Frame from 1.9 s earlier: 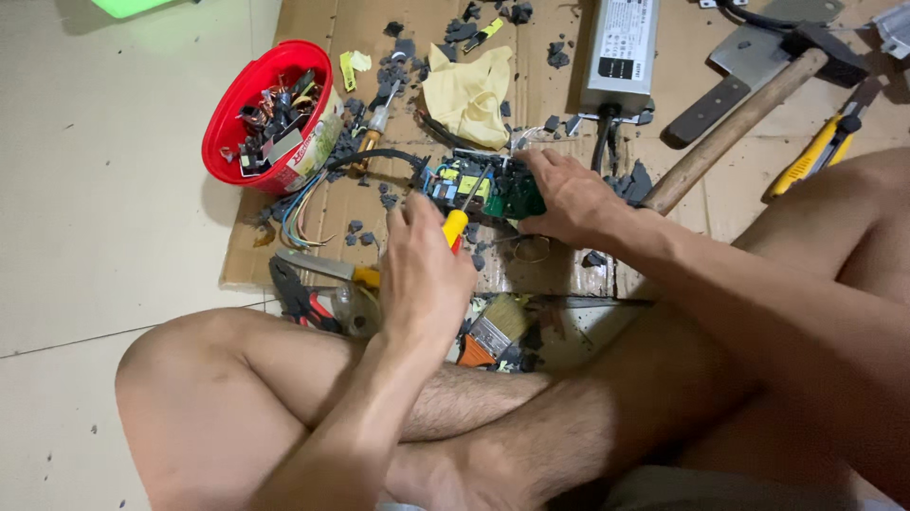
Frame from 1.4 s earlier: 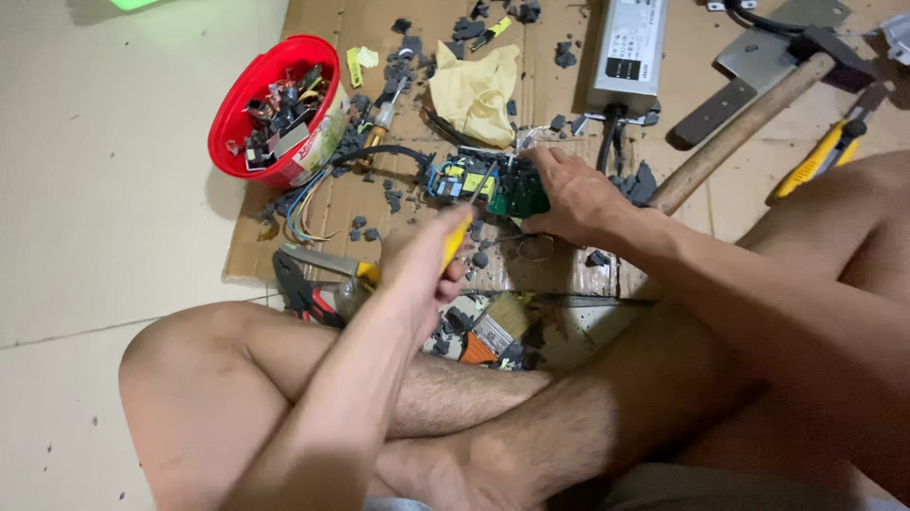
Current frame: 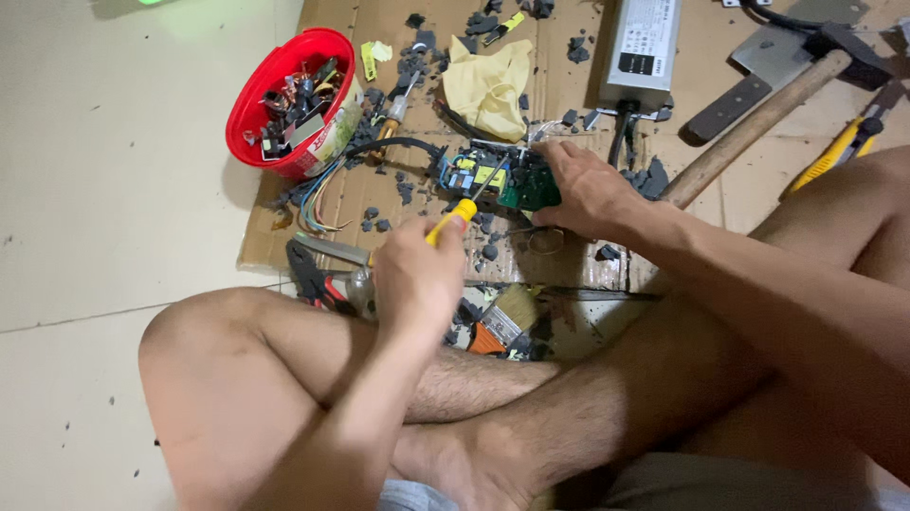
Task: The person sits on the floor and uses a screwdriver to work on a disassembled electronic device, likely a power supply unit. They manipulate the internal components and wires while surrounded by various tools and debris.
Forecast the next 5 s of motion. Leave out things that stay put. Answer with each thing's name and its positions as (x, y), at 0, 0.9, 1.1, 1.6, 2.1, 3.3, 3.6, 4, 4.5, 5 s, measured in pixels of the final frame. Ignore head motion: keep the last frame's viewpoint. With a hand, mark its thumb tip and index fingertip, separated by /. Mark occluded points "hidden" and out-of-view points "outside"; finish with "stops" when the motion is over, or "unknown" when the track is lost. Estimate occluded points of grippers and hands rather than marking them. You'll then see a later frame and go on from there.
left hand: (461, 226)/(452, 239) (451, 238)/(426, 220) (424, 213)/(443, 241) (422, 209)/(451, 232) (435, 206)/(455, 238) (447, 203)/(450, 234) (463, 227)/(433, 216) (451, 243)/(432, 206) (469, 235)/(428, 216) (470, 215)/(435, 229)
right hand: (531, 219)/(533, 145) (532, 217)/(533, 142) (531, 215)/(533, 140) (528, 215)/(531, 139) (527, 216)/(532, 140) (528, 194)/(532, 142) (532, 196)/(534, 140) stops

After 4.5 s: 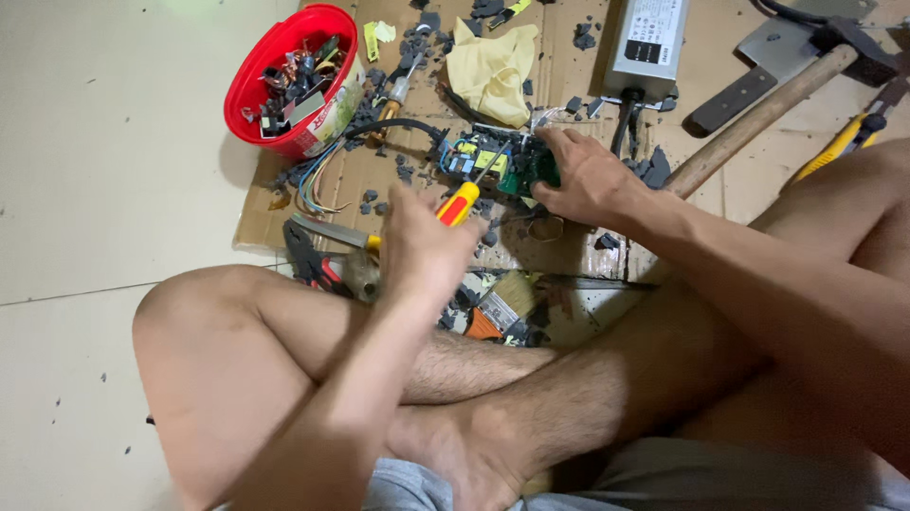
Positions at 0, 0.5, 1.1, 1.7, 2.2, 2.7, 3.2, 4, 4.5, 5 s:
yellow and red screwdriver: (468, 192) (464, 191) (476, 193) (424, 212) (433, 211) (432, 213) (434, 210) (471, 199) stops
left hand: (471, 219)/(430, 199) (472, 199)/(437, 214) (451, 182)/(463, 215) (403, 205)/(415, 243) (411, 203)/(422, 241) (412, 208)/(423, 246) (413, 205)/(424, 239) (467, 224)/(448, 221) (462, 221)/(441, 218) (464, 221)/(439, 212)
right hand: (540, 187)/(537, 128) (536, 189)/(534, 130) (534, 143)/(523, 117) (527, 147)/(529, 150) (519, 142)/(517, 147) (529, 136)/(526, 144) (521, 134)/(515, 142) (515, 206)/(536, 133) stops

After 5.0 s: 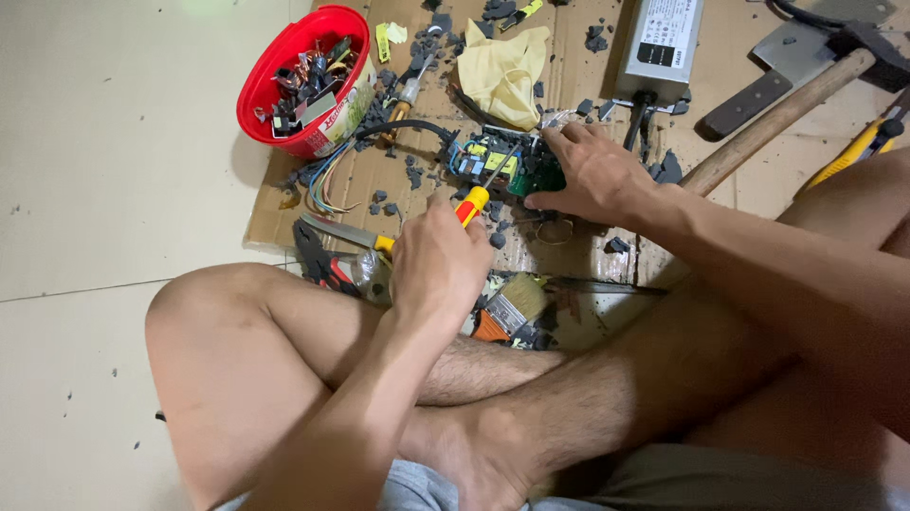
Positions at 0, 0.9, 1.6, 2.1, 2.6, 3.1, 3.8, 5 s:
yellow and red screwdriver: (478, 197) (489, 193) (486, 190) (489, 188) (460, 198) (466, 206) (445, 212) (478, 189)
left hand: (475, 223)/(450, 214) (505, 220)/(450, 205) (481, 219)/(462, 197) (490, 205)/(461, 202) (431, 198)/(452, 207) (441, 207)/(454, 233) (435, 222)/(433, 229) (483, 205)/(467, 207)
right hand: (524, 205)/(546, 131) (528, 210)/(546, 132) (526, 206)/(546, 127) (520, 188)/(548, 128) (525, 148)/(509, 135) (526, 137)/(525, 139) (523, 162)/(533, 133) (536, 210)/(550, 133)

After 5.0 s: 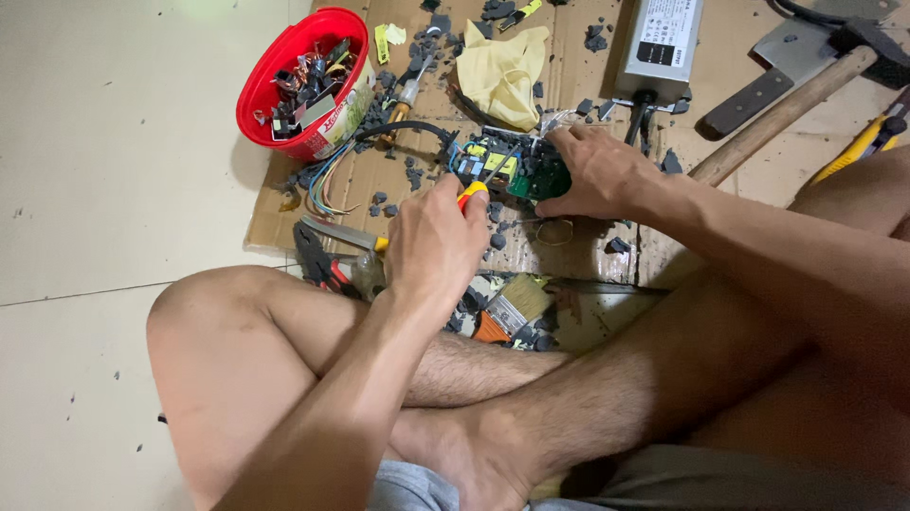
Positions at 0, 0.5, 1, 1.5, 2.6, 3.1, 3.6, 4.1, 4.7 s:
yellow and red screwdriver: (476, 190) (478, 193) (486, 198) (496, 199) (501, 201) (504, 201) (496, 193) (496, 195) (508, 201)
left hand: (482, 207)/(466, 208) (479, 209)/(458, 208) (485, 186)/(488, 213) (469, 218)/(480, 224) (478, 215)/(498, 226) (488, 212)/(494, 231) (515, 229)/(480, 223) (540, 236)/(471, 231) (489, 209)/(523, 231)
right hand: (535, 211)/(549, 133) (533, 209)/(547, 132) (487, 184)/(481, 203) (503, 173)/(474, 182) (507, 158)/(490, 183) (504, 157)/(510, 186) (509, 157)/(506, 177) (510, 163)/(498, 172) (510, 163)/(510, 179)

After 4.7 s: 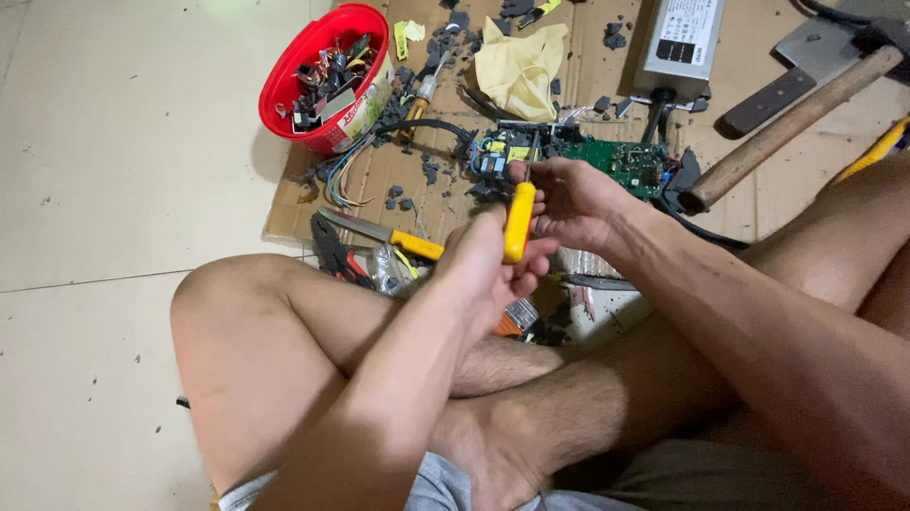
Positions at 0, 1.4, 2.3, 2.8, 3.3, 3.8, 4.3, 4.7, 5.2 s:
yellow and red screwdriver: (523, 196) (520, 179) (476, 218) (476, 258) (482, 259) (487, 259) (489, 258) (468, 245) (462, 221)
green power supply circuit board with cables: (566, 152) (566, 152) (558, 159) (557, 151) (565, 156) (560, 151) (554, 150) (563, 159) (548, 173)
left hand: (504, 203)/(537, 226) (490, 192)/(533, 202) (476, 240)/(458, 266) (442, 278)/(439, 277) (437, 294)/(444, 283) (452, 297)/(449, 280) (449, 300)/(456, 286) (435, 264)/(431, 256) (471, 206)/(463, 209)
right hand: (526, 159)/(525, 175) (524, 142)/(521, 169) (529, 143)/(542, 149) (528, 152)/(546, 147) (545, 146)/(560, 148) (540, 158)/(547, 172) (523, 148)/(534, 153) (531, 144)/(548, 143) (558, 235)/(583, 159)

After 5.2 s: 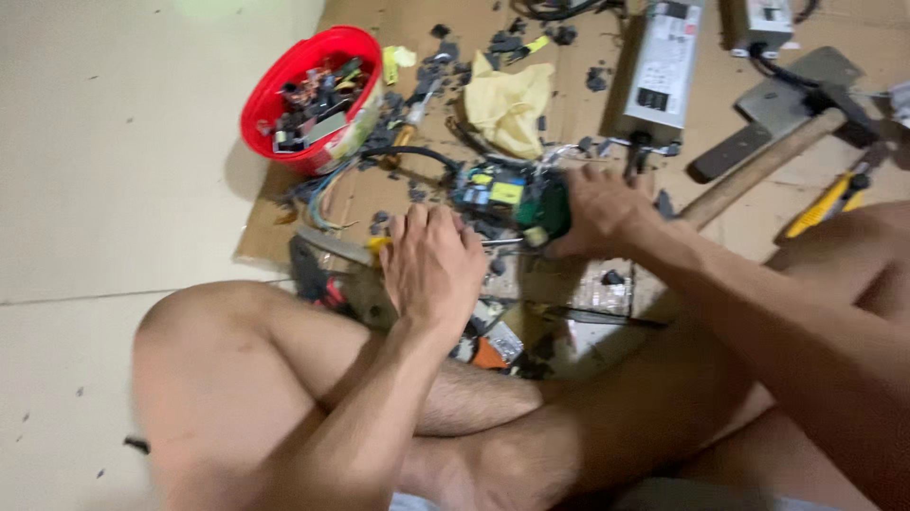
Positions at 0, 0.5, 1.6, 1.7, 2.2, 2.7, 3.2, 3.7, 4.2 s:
yellow and red screwdriver: (452, 244) (429, 236) (429, 236) (429, 236) (429, 236) (429, 236) (429, 236) (447, 243) (417, 259)
green power supply circuit board with cables: (543, 203) (544, 222) (547, 219) (547, 220) (548, 220) (545, 218) (546, 217) (534, 214) (532, 213)
left hand: (467, 233)/(457, 235) (521, 192)/(514, 191) (521, 187)/(508, 180) (517, 188)/(510, 182) (519, 188)/(508, 176) (519, 191)/(510, 182) (523, 186)/(512, 179) (430, 222)/(431, 207) (398, 278)/(397, 262)
right hand: (546, 261)/(571, 187) (521, 261)/(567, 212) (524, 261)/(562, 212) (526, 257)/(562, 210) (526, 260)/(564, 212) (522, 257)/(564, 211) (523, 258)/(562, 210) (513, 250)/(554, 168) (514, 247)/(530, 169)

